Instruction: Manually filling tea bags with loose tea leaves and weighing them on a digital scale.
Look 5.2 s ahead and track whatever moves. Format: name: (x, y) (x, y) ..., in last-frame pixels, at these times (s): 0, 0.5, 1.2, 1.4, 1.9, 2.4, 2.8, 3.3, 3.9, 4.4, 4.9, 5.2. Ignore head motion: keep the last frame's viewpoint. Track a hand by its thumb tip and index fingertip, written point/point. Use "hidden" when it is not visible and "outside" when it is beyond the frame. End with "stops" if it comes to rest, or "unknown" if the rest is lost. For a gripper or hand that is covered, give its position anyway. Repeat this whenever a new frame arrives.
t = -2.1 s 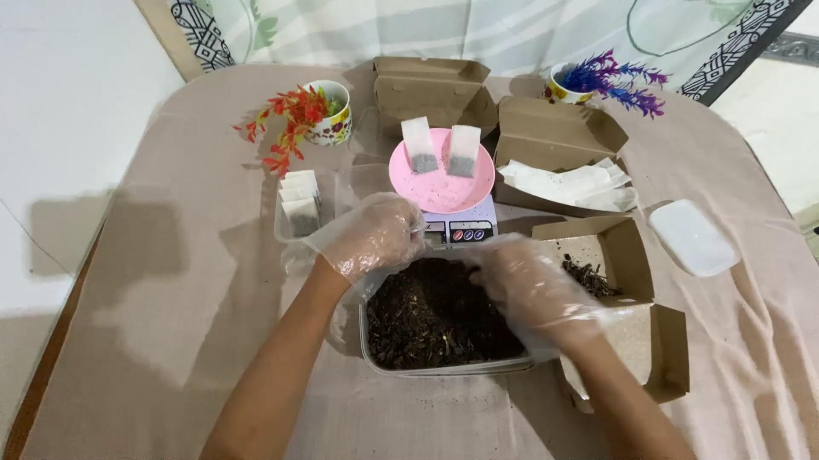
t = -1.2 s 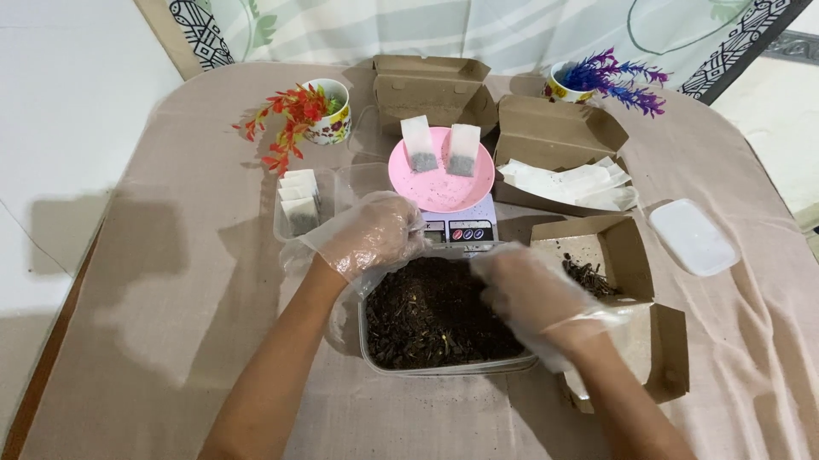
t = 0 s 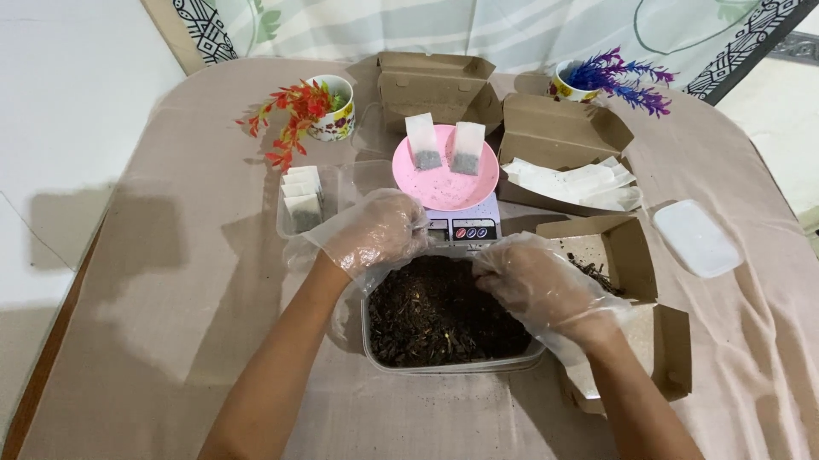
left hand: (427, 237)/(408, 241) (427, 237)/(411, 240) (419, 237)/(406, 239) (416, 239)/(400, 236) (424, 238)/(407, 244) (423, 238)/(406, 241) (424, 238)/(409, 241) (421, 235)/(405, 240) (423, 235)/(409, 239) (428, 237)/(412, 242) (430, 230)/(413, 240) (472, 272)/(469, 240)
right hand: (489, 283)/(473, 282) (500, 283)/(477, 285) (590, 248)/(589, 260) (601, 258)/(586, 252) (495, 289)/(486, 297) (499, 289)/(481, 281) (498, 269)/(486, 284) (466, 328)/(451, 325) (481, 335)/(457, 322) (430, 322)/(409, 312) (493, 275)/(461, 266) (515, 236)/(481, 207)

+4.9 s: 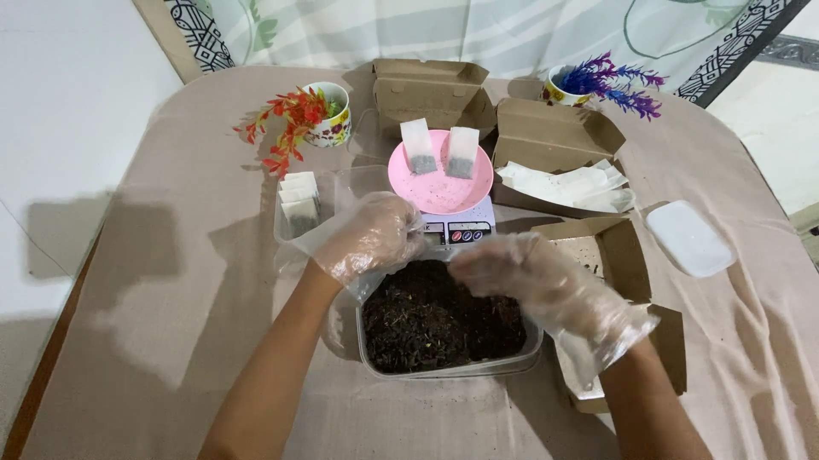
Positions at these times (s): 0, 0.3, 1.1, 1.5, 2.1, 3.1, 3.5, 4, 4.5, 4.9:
left hand: (425, 235)/(409, 245) (466, 276)/(463, 244) (507, 279)/(501, 292) (522, 305)/(502, 312) (427, 261)/(423, 278) (420, 257)/(419, 260) (412, 254)/(409, 252) (381, 227)/(373, 232) (402, 244)/(407, 240) (378, 234)/(372, 237)
right hand: (487, 278)/(456, 269) (508, 240)/(474, 212) (586, 179)/(532, 149) (560, 194)/(520, 146) (495, 286)/(481, 296) (514, 305)/(486, 297) (486, 319)/(477, 336) (508, 312)/(488, 329) (482, 271)/(481, 295) (484, 287)/(470, 294)

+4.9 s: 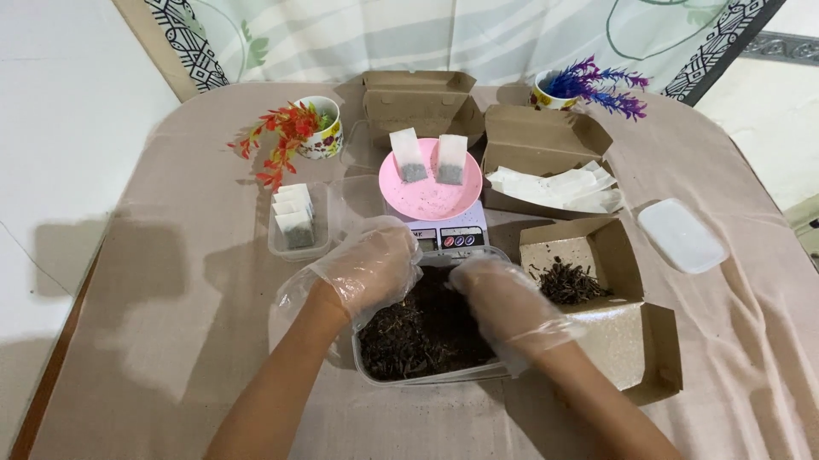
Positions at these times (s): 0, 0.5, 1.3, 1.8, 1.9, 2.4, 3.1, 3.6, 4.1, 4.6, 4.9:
left hand: (369, 241)/(363, 244) (383, 234)/(380, 232) (402, 241)/(401, 239) (414, 253)/(414, 253) (416, 254)/(416, 254) (434, 264)/(436, 266) (427, 261)/(429, 267) (431, 266)/(434, 274) (434, 263)/(434, 273) (430, 262)/(426, 272) (438, 257)/(441, 268)
right hand: (473, 290)/(460, 297) (479, 267)/(490, 285) (469, 289)/(451, 293) (462, 284)/(457, 271) (460, 281)/(454, 269) (470, 292)/(454, 292) (466, 295)/(443, 297) (467, 288)/(447, 283) (466, 287)/(450, 287) (460, 286)/(441, 282) (455, 272)/(449, 280)

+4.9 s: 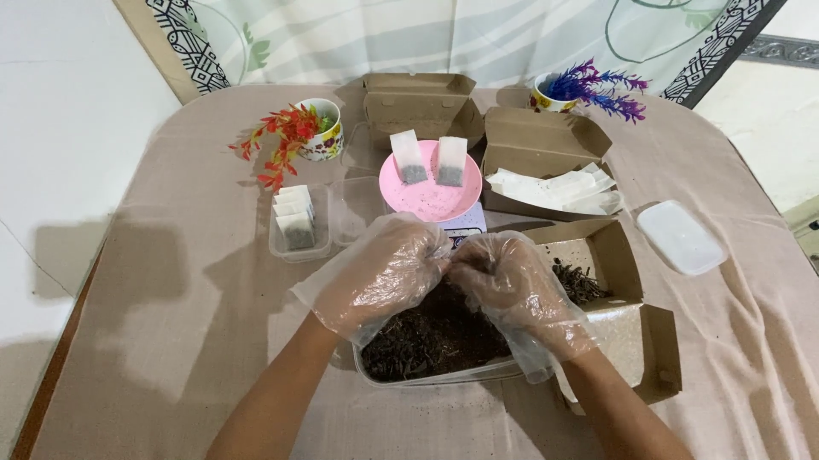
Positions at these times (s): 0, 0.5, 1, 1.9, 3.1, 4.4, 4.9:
left hand: (436, 257)/(439, 269) (440, 269)/(432, 273) (407, 261)/(416, 251) (393, 243)/(398, 241) (376, 231)/(371, 238) (387, 250)/(382, 260) (388, 251)/(373, 261)
right hand: (453, 272)/(447, 280) (459, 273)/(448, 279) (482, 270)/(469, 275) (479, 296)/(462, 298) (495, 300)/(481, 315) (448, 290)/(431, 272) (479, 292)/(468, 287)

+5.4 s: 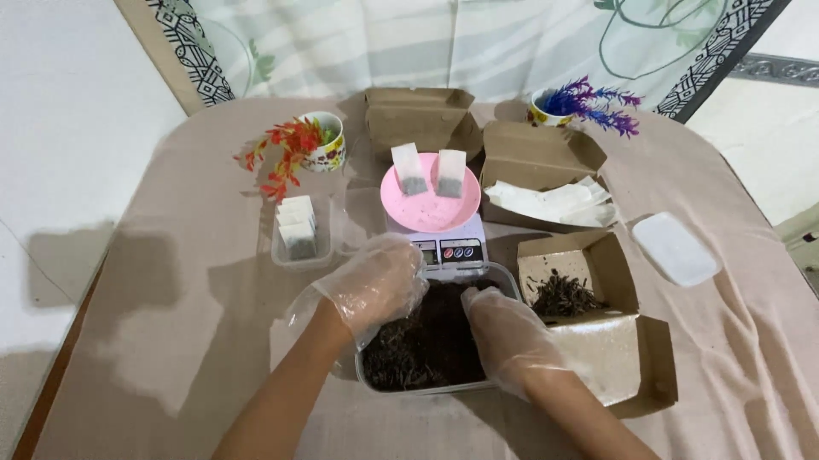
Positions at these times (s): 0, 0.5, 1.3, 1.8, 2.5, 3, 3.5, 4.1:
left hand: (392, 245)/(380, 253) (382, 263)/(380, 272) (415, 278)/(398, 280) (424, 275)/(404, 284) (424, 278)/(403, 286) (426, 280)/(408, 283) (403, 248)/(423, 256) (456, 260)/(446, 264)
right hand: (504, 321)/(481, 326) (476, 328)/(469, 315) (485, 303)/(474, 294) (488, 309)/(473, 309) (472, 304)/(454, 310) (465, 309)/(452, 310) (471, 256)/(441, 244) (451, 283)/(452, 278)

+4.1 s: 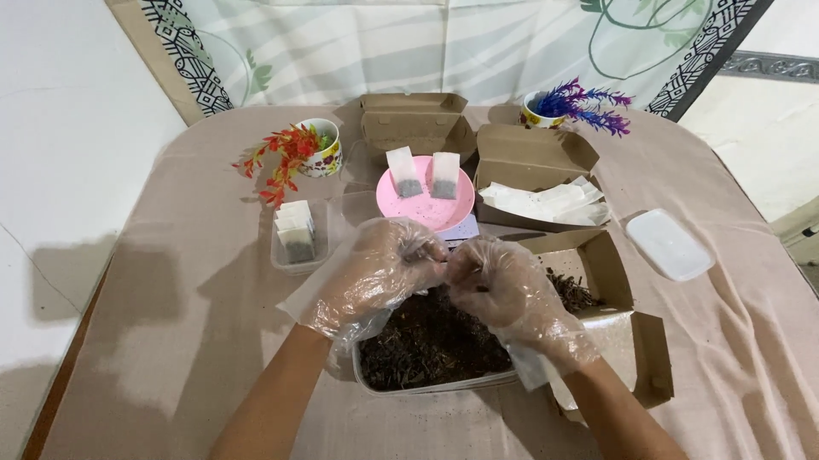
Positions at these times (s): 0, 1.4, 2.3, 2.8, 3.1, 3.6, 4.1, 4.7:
left hand: (451, 262)/(442, 266) (438, 255)/(444, 233) (479, 304)/(466, 315) (453, 250)/(420, 280) (463, 248)/(438, 278) (455, 247)/(430, 278) (452, 246)/(431, 276) (441, 248)/(430, 266)
right hand: (448, 285)/(448, 280) (517, 225)/(482, 206) (465, 199)/(460, 178) (523, 228)/(512, 220) (528, 208)/(531, 195) (535, 182)/(531, 196) (525, 213)/(519, 205) (547, 183)/(538, 181)

